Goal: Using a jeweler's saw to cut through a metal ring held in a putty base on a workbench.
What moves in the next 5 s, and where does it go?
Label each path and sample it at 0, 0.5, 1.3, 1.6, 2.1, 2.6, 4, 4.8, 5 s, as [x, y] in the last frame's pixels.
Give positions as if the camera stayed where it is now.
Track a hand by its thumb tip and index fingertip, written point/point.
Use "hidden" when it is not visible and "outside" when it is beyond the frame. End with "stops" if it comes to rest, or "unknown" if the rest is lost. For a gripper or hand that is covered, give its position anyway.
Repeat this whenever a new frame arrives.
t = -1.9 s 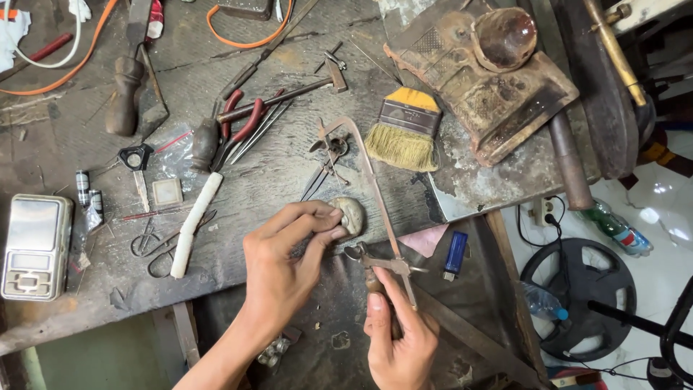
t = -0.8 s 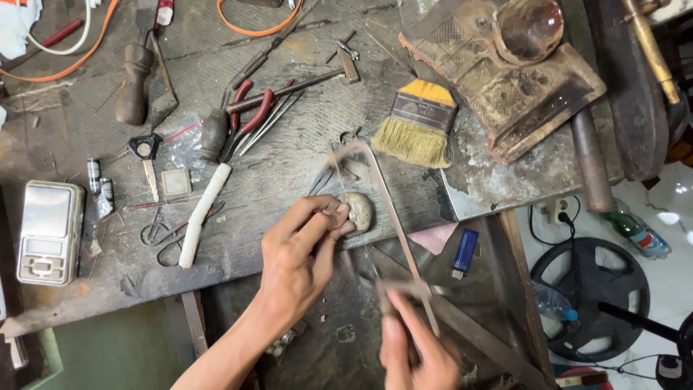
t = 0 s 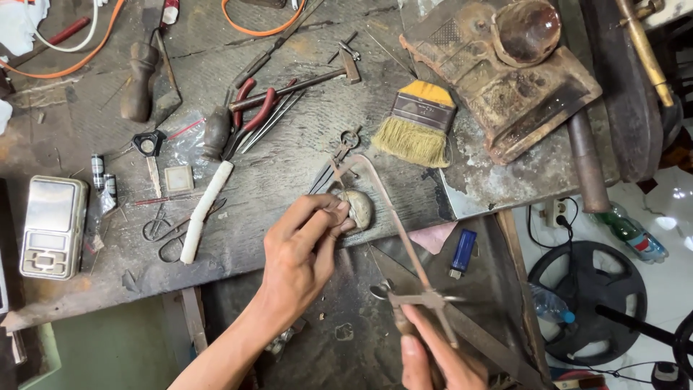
jeweler's saw: [413, 256] [399, 232] [398, 225] [410, 250] [398, 227] [397, 233] [395, 223] [405, 247] [402, 259]
right hand: [406, 327]/[399, 300] [398, 314]/[393, 285] [392, 316]/[388, 284] [399, 331]/[396, 304] [392, 317]/[389, 287] [393, 320]/[391, 291] [388, 313]/[386, 282] [392, 325]/[391, 297] [386, 328]/[387, 300]

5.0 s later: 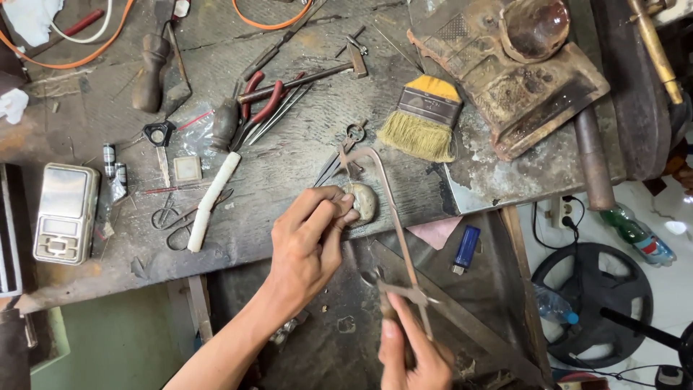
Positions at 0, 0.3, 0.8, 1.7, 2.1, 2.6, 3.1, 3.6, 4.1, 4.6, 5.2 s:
jeweler's saw: [406, 251] [411, 246] [412, 252] [409, 251] [407, 236] [399, 226] [408, 253] [403, 251] [400, 254] [448, 245] [471, 241]
left hand: [350, 205]/[345, 214] [351, 207]/[350, 208] [353, 205]/[343, 217] [350, 205]/[345, 214] [351, 205]/[343, 215] [349, 204]/[346, 212] [349, 205]/[345, 212] [350, 205]/[345, 213] [350, 203]/[343, 218] [349, 207]/[346, 206] [348, 213]/[339, 188]
right hand: [389, 319]/[390, 292] [396, 320]/[396, 295] [398, 321]/[397, 295] [394, 320]/[393, 295] [396, 318]/[396, 291] [391, 310]/[390, 284] [392, 319]/[392, 295] [389, 316]/[389, 291] [386, 316]/[386, 291] [417, 318]/[421, 298] [427, 311]/[432, 292]

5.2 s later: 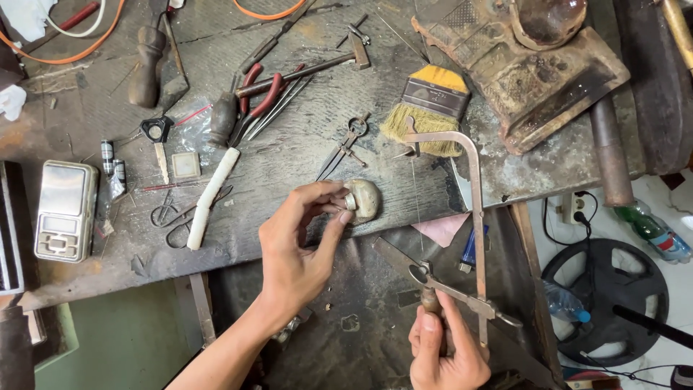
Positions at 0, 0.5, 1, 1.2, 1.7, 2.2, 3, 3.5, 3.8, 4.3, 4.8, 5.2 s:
jeweler's saw: [478, 241] [475, 241] [477, 239] [477, 239] [491, 233] [411, 253] [388, 260] [465, 233] [415, 230] [399, 218] [394, 212] [407, 244]
small silver ring: [350, 202] [351, 205] [351, 205] [343, 204] [297, 216] [295, 219] [295, 219] [313, 220] [355, 210] [353, 205] [353, 203] hidden
white wax stick: [209, 197] [209, 197] [209, 197] [209, 197] [209, 197] [244, 226] [157, 209] [117, 210] stops
left hand: [348, 213]/[338, 187] [353, 212]/[347, 194] [353, 214]/[340, 188] [346, 214]/[337, 195] [293, 230]/[288, 215] [238, 251]/[231, 229] [152, 234]/[137, 221] [296, 230]/[312, 208] [355, 212]/[354, 207] [352, 209]/[346, 209] stops
right hand: [431, 314]/[436, 294] [429, 314]/[434, 292] [430, 314]/[437, 290] [431, 315]/[438, 290] [439, 320]/[446, 290] [390, 337]/[394, 315] [381, 345]/[383, 321] [422, 327]/[439, 293] [401, 323]/[414, 288] [388, 295]/[392, 270] [385, 289]/[388, 265] [397, 312]/[397, 291]

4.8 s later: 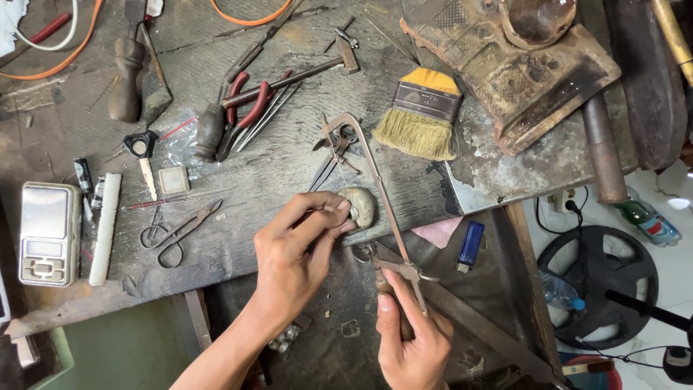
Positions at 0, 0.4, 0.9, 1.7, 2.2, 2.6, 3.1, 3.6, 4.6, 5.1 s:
jeweler's saw: [391, 219] [405, 250] [398, 229] [403, 225] [417, 258] [401, 222] [413, 259] [413, 258] [399, 225] [410, 259]
right hand: [386, 298]/[388, 273] [399, 320]/[397, 299] [396, 315]/[393, 289] [402, 314]/[398, 289] [412, 330]/[408, 306] [399, 317]/[396, 286] [405, 334]/[400, 312] [405, 335]/[404, 309] [392, 318]/[391, 289] [397, 328]/[393, 303]

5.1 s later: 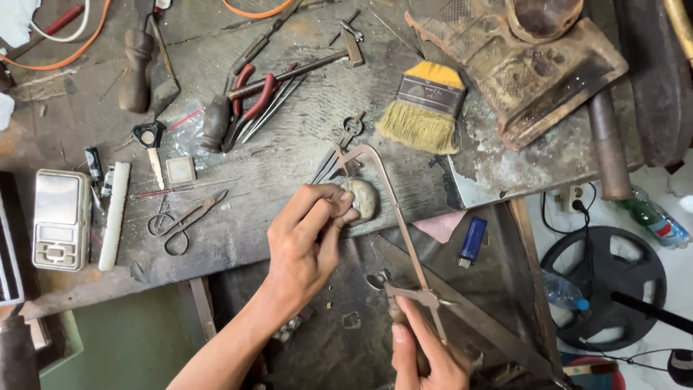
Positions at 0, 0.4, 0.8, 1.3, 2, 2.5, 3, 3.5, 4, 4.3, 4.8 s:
jeweler's saw: [412, 249] [398, 212] [410, 246] [399, 215] [399, 229] [413, 250] [401, 227] [415, 250] [403, 239] [414, 251] [410, 250]
right hand: [397, 317]/[394, 293] [387, 303]/[387, 274] [395, 320]/[397, 295] [387, 304]/[388, 275] [385, 307]/[386, 279] [396, 321]/[397, 296] [391, 313]/[394, 286] [399, 322]/[399, 295] [389, 311]/[391, 284] [398, 324]/[398, 299] [395, 320]/[395, 293]

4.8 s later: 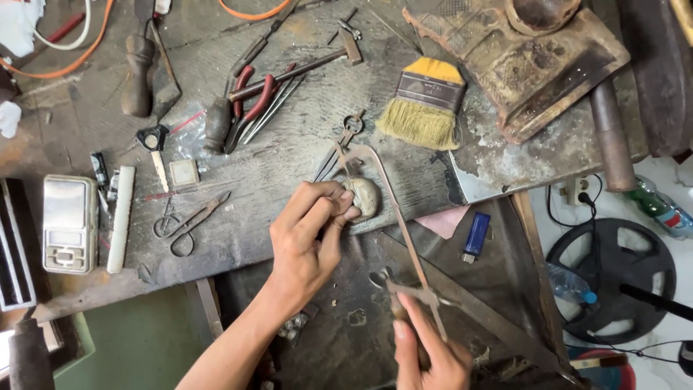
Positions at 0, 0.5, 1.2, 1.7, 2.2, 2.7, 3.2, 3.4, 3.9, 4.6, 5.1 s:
jeweler's saw: [413, 250] [398, 214] [408, 246] [408, 250] [400, 221] [405, 232] [438, 245] [482, 217] [516, 210] [514, 208] [576, 222]
small silver ring: hidden hidden hidden hidden hidden hidden hidden [353, 200] [346, 197] [301, 209] [298, 215]
left hand: [352, 204]/[344, 214] [352, 204]/[344, 213] [350, 203]/[343, 216] [350, 204]/[342, 215] [349, 203]/[342, 215] [349, 204]/[342, 216] [351, 205]/[344, 215] [352, 212]/[346, 203] [339, 214]/[311, 181] [290, 234]/[279, 202] [129, 224]/[102, 214]
right hand: [399, 320]/[398, 293] [389, 300]/[393, 272] [390, 315]/[394, 288] [395, 323]/[398, 296] [389, 304]/[391, 276] [394, 314]/[398, 286] [414, 324]/[419, 296] [445, 301]/[456, 274] [463, 285]/[474, 263] [458, 289]/[472, 266] [451, 323]/[483, 276]

